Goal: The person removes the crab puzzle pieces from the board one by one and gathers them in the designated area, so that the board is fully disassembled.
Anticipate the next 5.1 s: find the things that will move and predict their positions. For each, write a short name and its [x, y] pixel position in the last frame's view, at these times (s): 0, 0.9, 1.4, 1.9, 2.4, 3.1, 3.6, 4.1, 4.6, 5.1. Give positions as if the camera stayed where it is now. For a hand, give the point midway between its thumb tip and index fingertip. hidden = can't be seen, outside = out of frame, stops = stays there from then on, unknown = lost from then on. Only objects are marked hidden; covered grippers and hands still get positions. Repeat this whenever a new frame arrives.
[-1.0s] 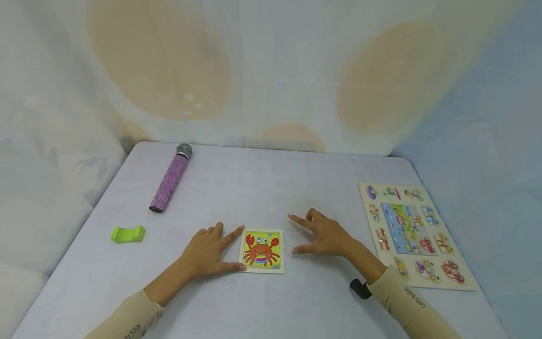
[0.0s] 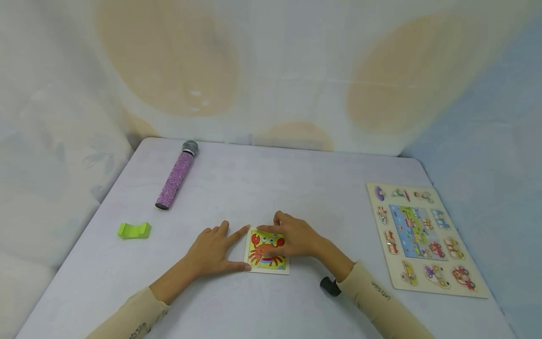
left hand: [251, 247] [251, 246] [251, 247] [252, 242] [258, 256] [272, 261] [272, 261] [270, 260] [249, 251] [250, 246]
right hand: [262, 243] [258, 235] [257, 236] [269, 239] [270, 239] [260, 231] [258, 232] [259, 231] [261, 238] [259, 239]

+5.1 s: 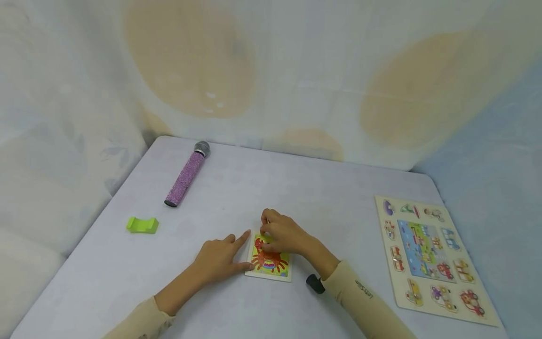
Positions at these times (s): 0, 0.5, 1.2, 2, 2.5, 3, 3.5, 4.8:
crab left claw puzzle piece: [259, 242] [259, 243] [262, 274] [262, 276] [276, 254] [301, 216] [300, 208] [300, 208]
left hand: [253, 249] [255, 251] [255, 250] [254, 253] [254, 254] [253, 255] [254, 255] [261, 265]
right hand: [263, 243] [263, 242] [266, 243] [266, 273] [281, 253] [305, 217] [304, 208] [271, 239]

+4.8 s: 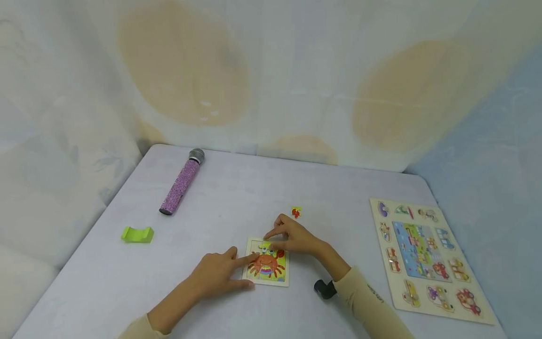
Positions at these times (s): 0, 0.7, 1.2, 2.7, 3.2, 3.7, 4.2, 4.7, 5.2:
left hand: [258, 270] [264, 272] [264, 270] [266, 246] [269, 246] [266, 245] [258, 243] [257, 246] [255, 249]
right hand: [268, 244] [270, 242] [283, 245] [283, 250] [283, 249] [282, 249] [283, 249] [282, 249] [278, 249]

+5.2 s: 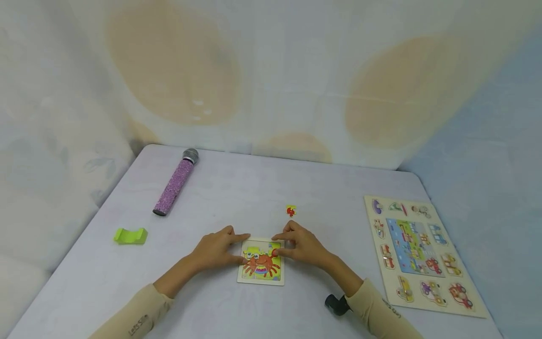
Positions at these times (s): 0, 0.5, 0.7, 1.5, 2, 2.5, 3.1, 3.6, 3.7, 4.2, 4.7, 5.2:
yellow crab eyes puzzle piece: [252, 252] [253, 252] [253, 252] [253, 252] [252, 252] [256, 252] [269, 245] [288, 234] [293, 231] [306, 220] [309, 214] [307, 212]
left hand: [250, 248] [243, 256] [242, 258] stops
right hand: [273, 248] [272, 251] [270, 251] [257, 254] [257, 253] [258, 253] [273, 247] [293, 236] [297, 234] [310, 222] [312, 216] [307, 214]

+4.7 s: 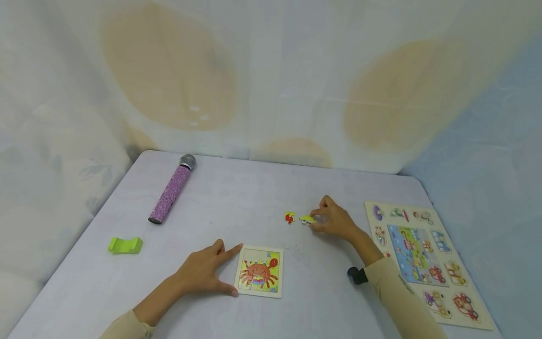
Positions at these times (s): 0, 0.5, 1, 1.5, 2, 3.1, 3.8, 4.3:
crab right claw puzzle piece: [274, 261] [274, 261] [274, 261] [274, 261] [274, 262] [276, 258] [291, 252] [315, 239]
right hand: [311, 222] [306, 220] [282, 252] [277, 261] [277, 262] [279, 258] [296, 252] [318, 240]

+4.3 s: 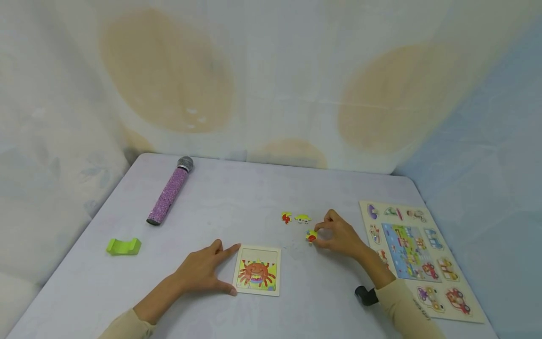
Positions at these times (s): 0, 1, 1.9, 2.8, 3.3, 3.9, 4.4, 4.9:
crab right claw puzzle piece: [312, 237] [319, 224] stops
left hand: [239, 268] [240, 268] [239, 269] [241, 297] [240, 298] [241, 297] [241, 295] [242, 274]
right hand: [315, 238] [322, 225] [287, 241] [248, 260] [247, 263] [249, 261] [256, 255] [272, 262]

